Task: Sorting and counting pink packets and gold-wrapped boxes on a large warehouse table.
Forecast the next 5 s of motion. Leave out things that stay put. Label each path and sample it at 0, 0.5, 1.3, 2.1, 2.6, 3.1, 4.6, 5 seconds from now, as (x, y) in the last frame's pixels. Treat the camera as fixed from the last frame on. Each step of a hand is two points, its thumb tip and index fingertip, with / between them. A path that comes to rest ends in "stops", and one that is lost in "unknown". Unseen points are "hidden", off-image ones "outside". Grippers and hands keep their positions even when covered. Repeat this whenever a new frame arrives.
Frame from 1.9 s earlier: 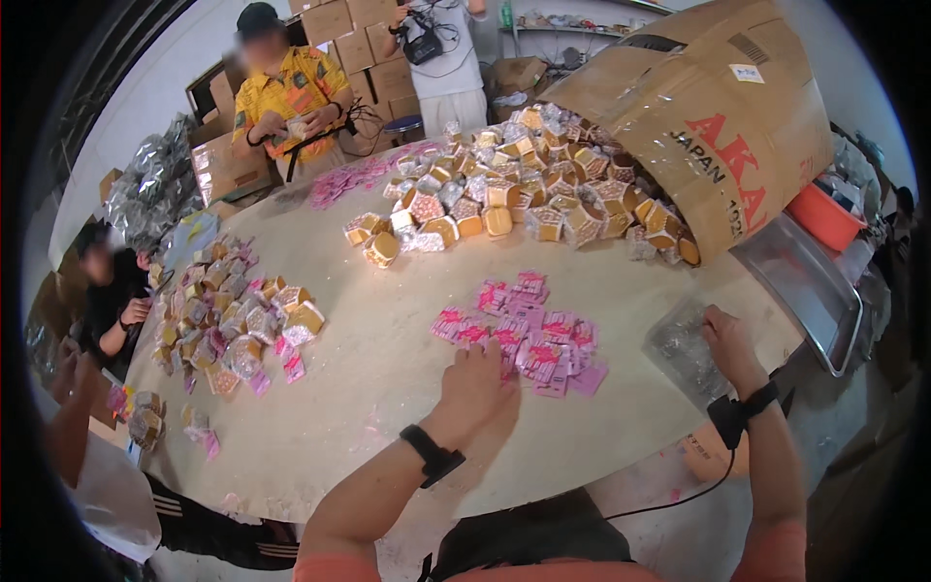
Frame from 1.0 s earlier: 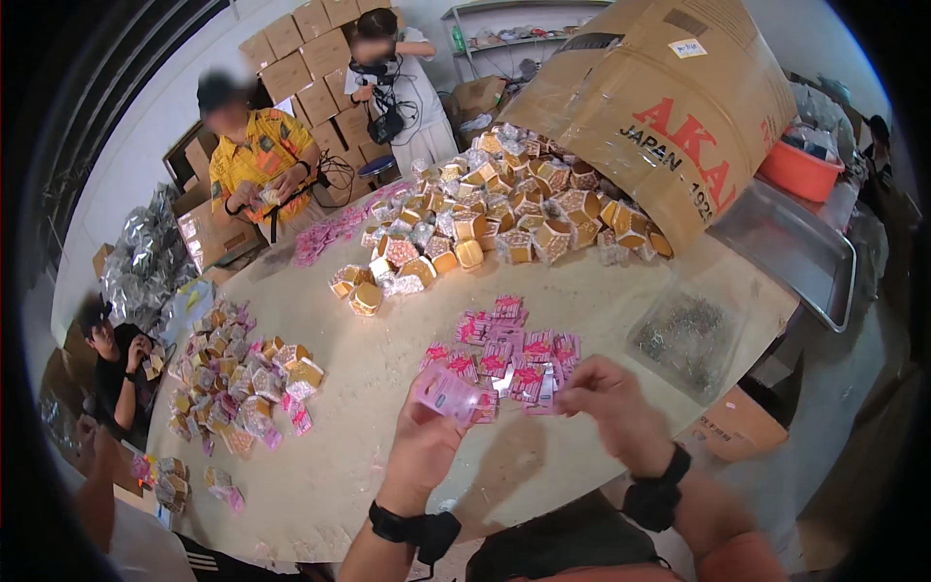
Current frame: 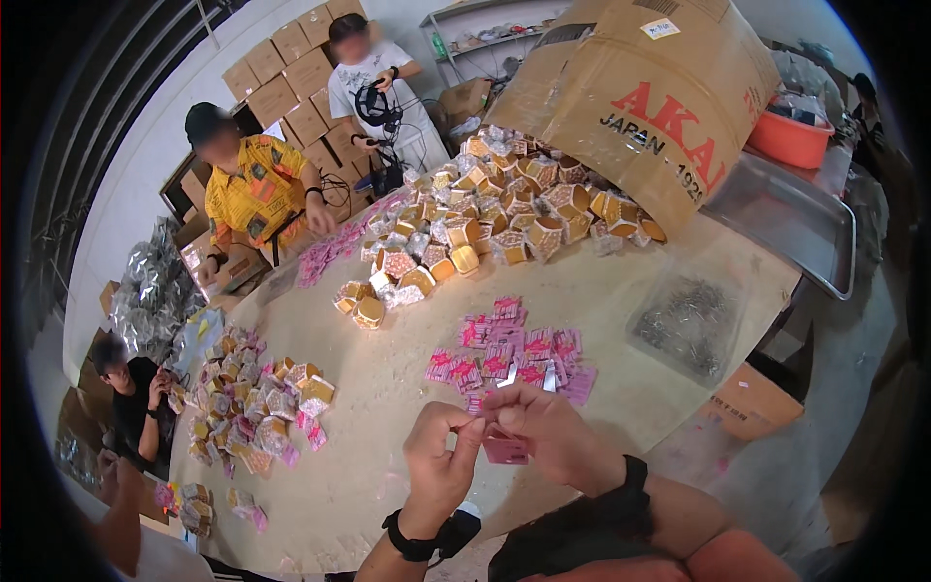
pink paper tag: (506, 445) (536, 489) hidden (598, 442) (612, 455) hidden (404, 297) (456, 297)
gold glitter house ornament: hidden hidden hidden (527, 227) (477, 346) (442, 457) (358, 293) (385, 285)
left hand: (482, 422)/(472, 424) (487, 474)/(497, 426) (505, 417)/(507, 431) (550, 251)/(535, 233) (437, 349)/(469, 333) (395, 447)/(435, 427) (312, 301)/(342, 272) (326, 294)/(363, 266)
right hand: (500, 411)/(495, 411) (494, 456)/(500, 464) (521, 438)/(521, 426) (585, 408)/(575, 407) (583, 415)/(571, 414) (512, 493)/(504, 478) (390, 250)/(376, 239) (440, 257)/(420, 248)

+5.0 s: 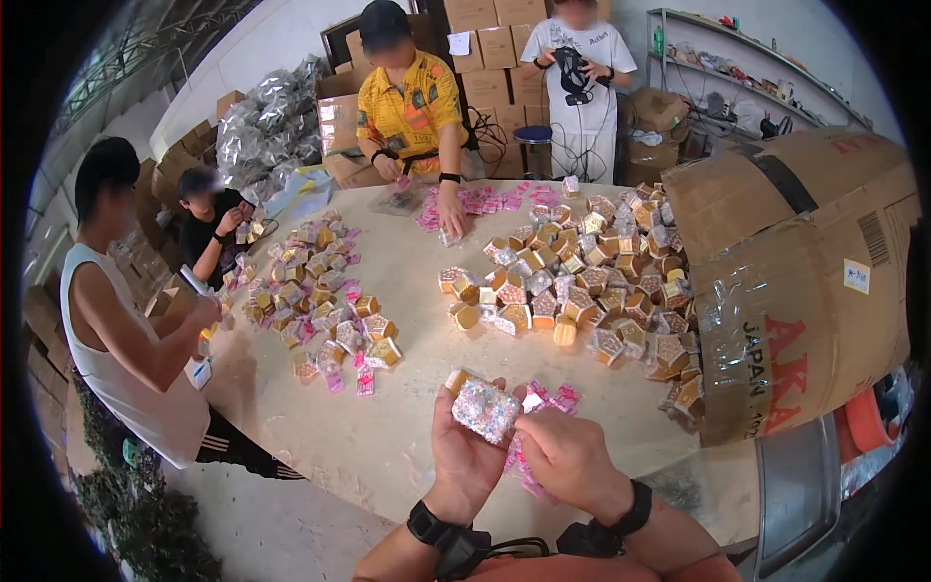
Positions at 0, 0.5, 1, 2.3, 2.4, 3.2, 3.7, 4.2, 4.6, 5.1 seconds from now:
pink paper tag: (519, 460) (541, 475) (559, 480) (383, 376) (332, 370) hidden hidden hidden hidden hidden
gold glitter house ornament: (483, 407) (502, 424) (520, 427) (347, 345) (341, 325) hidden hidden hidden hidden hidden
heap of gold house ornaments: (589, 276) (589, 276) (589, 276) (589, 276) (589, 276) (567, 264) (560, 272) (543, 269) (535, 286) (535, 289)
left hand: (436, 388)/(475, 375) (456, 406)/(490, 390) (480, 411)/(509, 397) (334, 337)/(345, 342) (311, 314)/(314, 318) (570, 380)/(593, 362) (511, 365)/(527, 350) (502, 371)/(516, 344) (507, 379)/(514, 354) (511, 375)/(518, 351)
right hand: (527, 437)/(519, 426) (548, 452)/(540, 441) (568, 453)/(565, 444) (447, 386)/(449, 393) (473, 362)/(474, 369) (626, 283)/(642, 271) (549, 290)/(568, 276) (640, 282)/(650, 272) (680, 299)/(693, 295) (704, 295)/(711, 295)

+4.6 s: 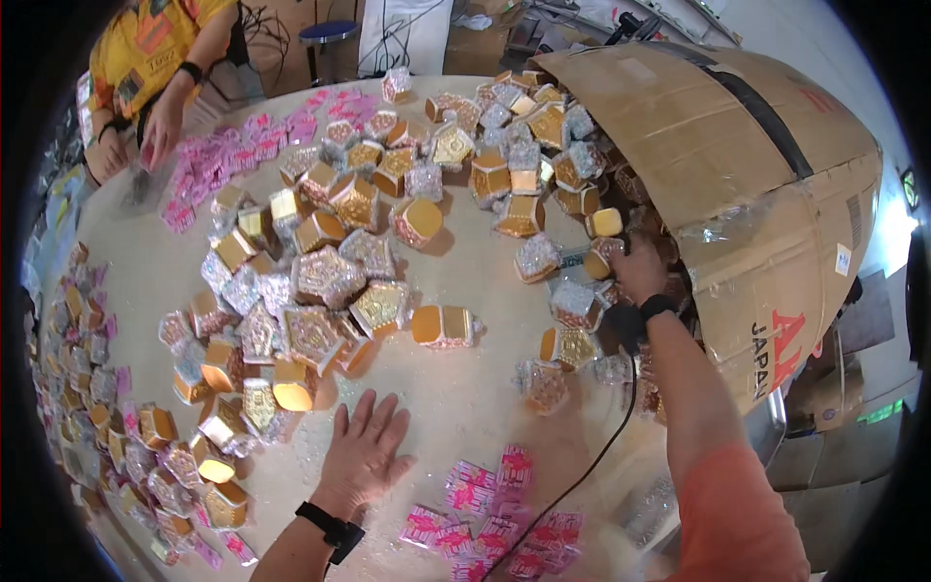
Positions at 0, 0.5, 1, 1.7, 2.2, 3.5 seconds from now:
heap of gold house ornaments: (378, 262) (378, 265) (396, 270) (413, 294) (389, 270) (389, 270)
large AKAI cardboard box: (727, 196) (727, 196) (727, 196) (727, 196) (744, 184) (805, 211)
right hand: (614, 251)/(626, 240) (649, 246)/(649, 238) (592, 266)/(597, 233) (672, 368)/(695, 357) (650, 313)/(665, 267) (878, 354)/(882, 293)

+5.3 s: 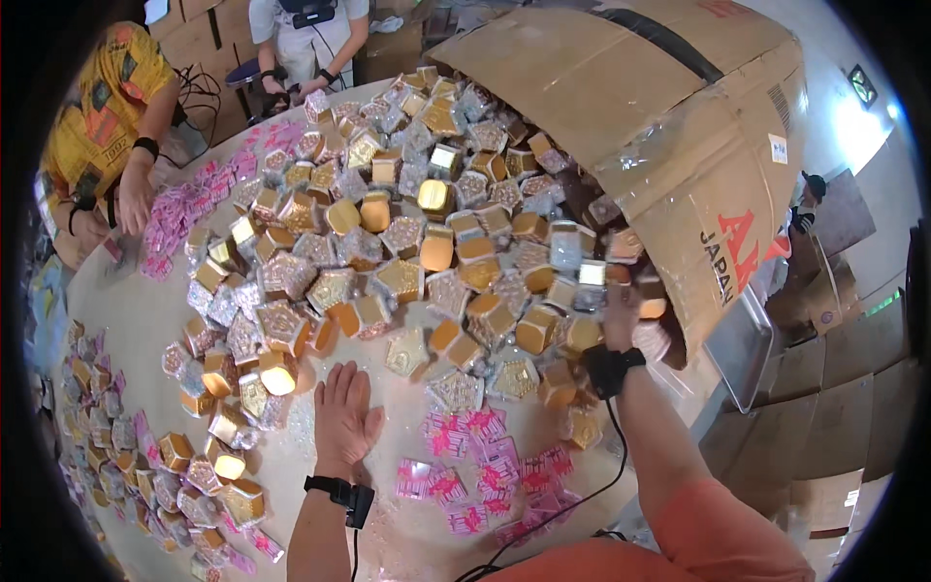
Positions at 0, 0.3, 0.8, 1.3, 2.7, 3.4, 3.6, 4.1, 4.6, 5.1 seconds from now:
heap of gold house ornaments: (407, 247) (383, 249) (353, 256) (396, 273) (364, 264) (364, 264) (364, 264) (364, 264) (369, 260) (383, 266)
clear plastic tray of pins: (640, 419) (640, 419) (640, 419) (640, 419) (640, 419) (624, 408) (613, 413) (628, 422) stops
pile of pink paper tags: (484, 473) (484, 473) (484, 473) (484, 473) (506, 498) stops
left hand: (380, 410)/(360, 375) (384, 408)/(355, 368) (368, 403)/(337, 370) (359, 399)/(338, 365) (488, 525)/(461, 494) (485, 544)/(448, 517) (484, 540)/(446, 515) (517, 524)/(479, 505) (453, 512)/(409, 489) (437, 522)/(404, 494)
right hand: (609, 293)/(615, 284) (538, 270)/(543, 268) (467, 306)/(471, 297) (627, 377)/(631, 342) (496, 494)/(476, 479) (656, 430)/(654, 435) (641, 444)/(630, 449) (620, 366)/(626, 333) (556, 302)/(559, 291) (636, 244)/(640, 238)

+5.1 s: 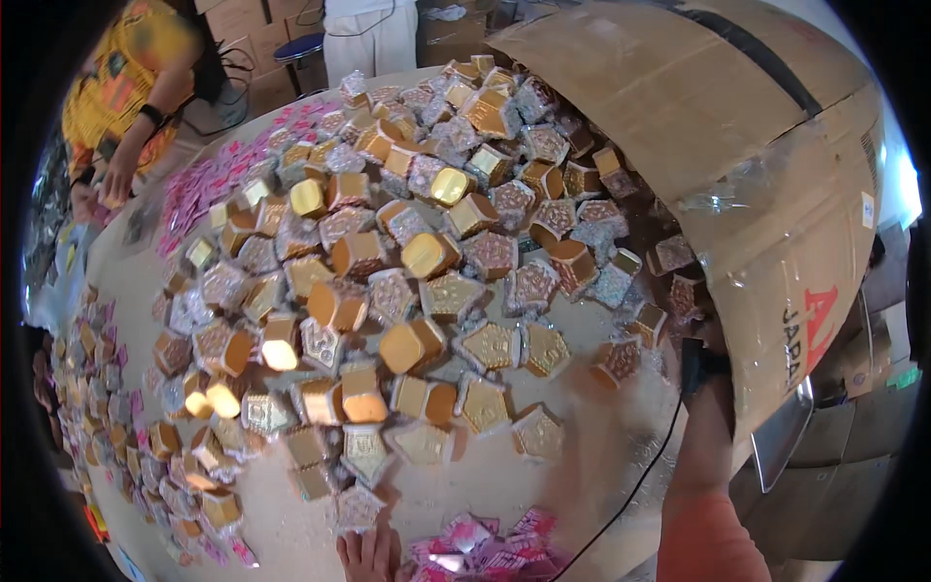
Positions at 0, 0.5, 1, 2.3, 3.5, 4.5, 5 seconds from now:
heap of gold house ornaments: (407, 276) (427, 284) (420, 283) (462, 321) (467, 303) (456, 323) (456, 323)
left hand: (413, 565)/(385, 532) (407, 577)/(384, 543) (413, 569)/(391, 536) outside/(388, 549) (408, 576)/(384, 543) (418, 551)/(385, 517) (406, 540)/(382, 510)
right hand: (701, 294)/(706, 286) (716, 298)/(722, 288) (656, 282)/(666, 260) (731, 221)/(740, 213) (726, 296)/(737, 275) (670, 445)/(664, 410) (697, 440)/(746, 402)

